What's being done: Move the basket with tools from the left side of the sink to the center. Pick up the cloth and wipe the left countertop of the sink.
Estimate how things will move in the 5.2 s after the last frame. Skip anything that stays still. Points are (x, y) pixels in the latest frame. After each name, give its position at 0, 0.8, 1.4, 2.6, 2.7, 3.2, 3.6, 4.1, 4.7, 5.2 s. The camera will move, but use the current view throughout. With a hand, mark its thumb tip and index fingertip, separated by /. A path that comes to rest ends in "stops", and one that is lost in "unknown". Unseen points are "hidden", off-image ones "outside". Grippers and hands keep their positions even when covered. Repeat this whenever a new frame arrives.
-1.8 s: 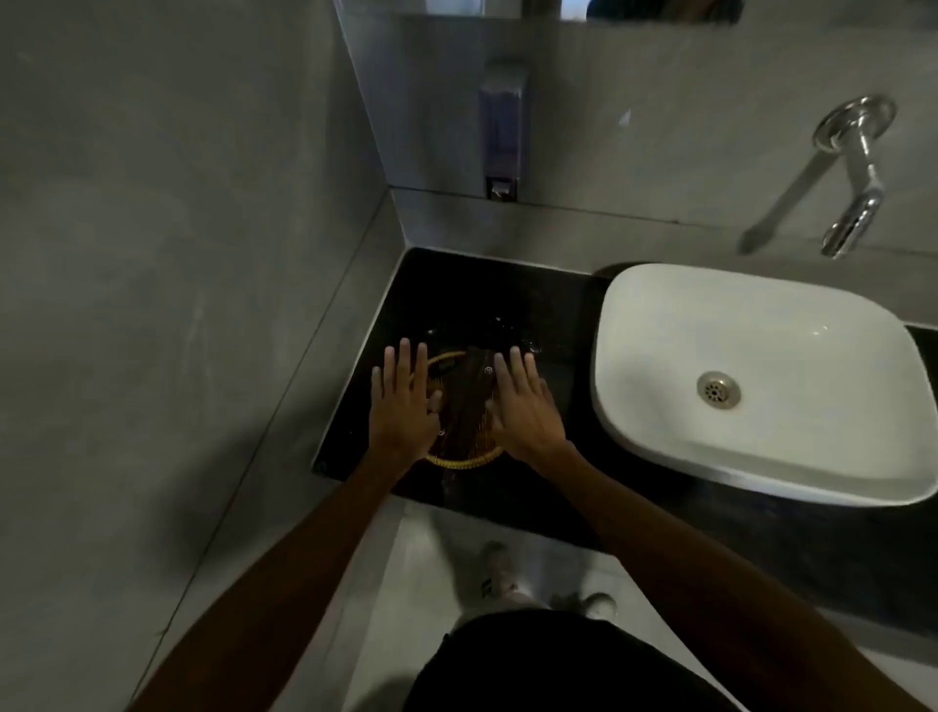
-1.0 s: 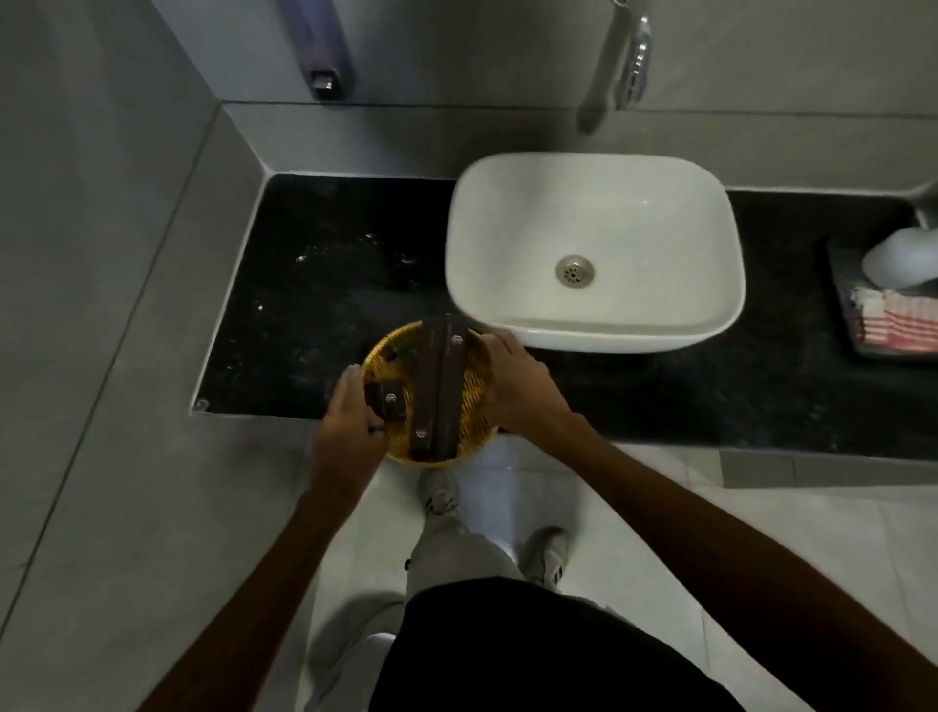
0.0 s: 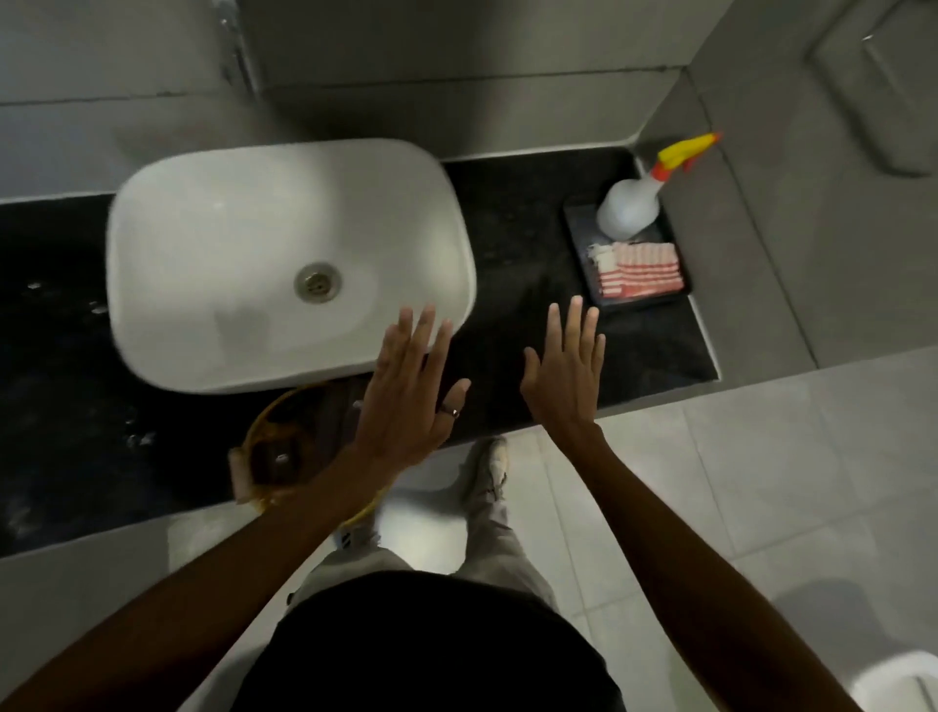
red and white checkered cloth: (638, 270) (628, 266) (352, 223) (170, 432) (166, 419) (107, 309) (24, 300) (11, 293) outside outside
left hand: (462, 383)/(441, 325) (598, 292)/(583, 255) (328, 242)/(329, 225) (17, 387)/(5, 363) (14, 387)/(3, 363) (23, 392)/outside outside (33, 310)/(5, 270) outside outside
right hand: (528, 357)/(557, 313) (645, 267)/(674, 262) (348, 215)/(363, 162) (125, 400)/(197, 398) (116, 389)/(190, 383) (66, 299)/(126, 269) outside (99, 316)/(136, 279) (100, 313)/(129, 273) (93, 313)/(127, 273)

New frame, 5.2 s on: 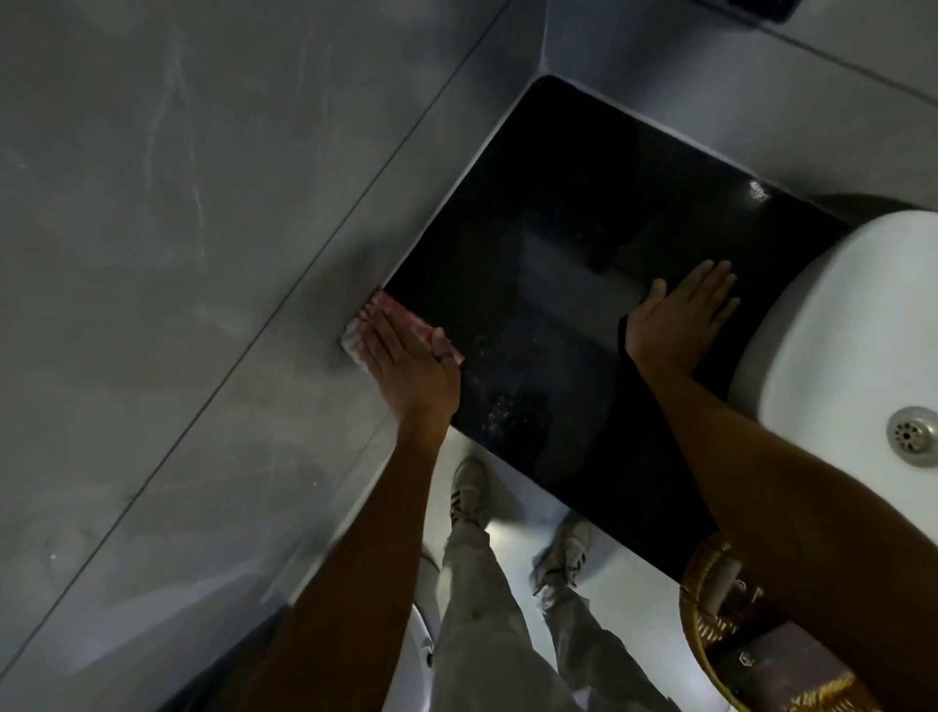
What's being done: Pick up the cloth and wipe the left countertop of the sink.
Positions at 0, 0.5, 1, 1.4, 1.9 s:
red and white checkered cloth: (396, 335) (427, 367) (517, 393) (558, 505) (536, 371)
left hand: (436, 334)/(382, 319) (464, 386)/(434, 344) (503, 439)/(546, 390) (529, 541)/(589, 513) (511, 278)/(547, 330)
right hand: (662, 287)/(717, 271) (659, 288)/(712, 271) (661, 288)/(707, 270) (629, 350)/(631, 337) (593, 356)/(592, 340)

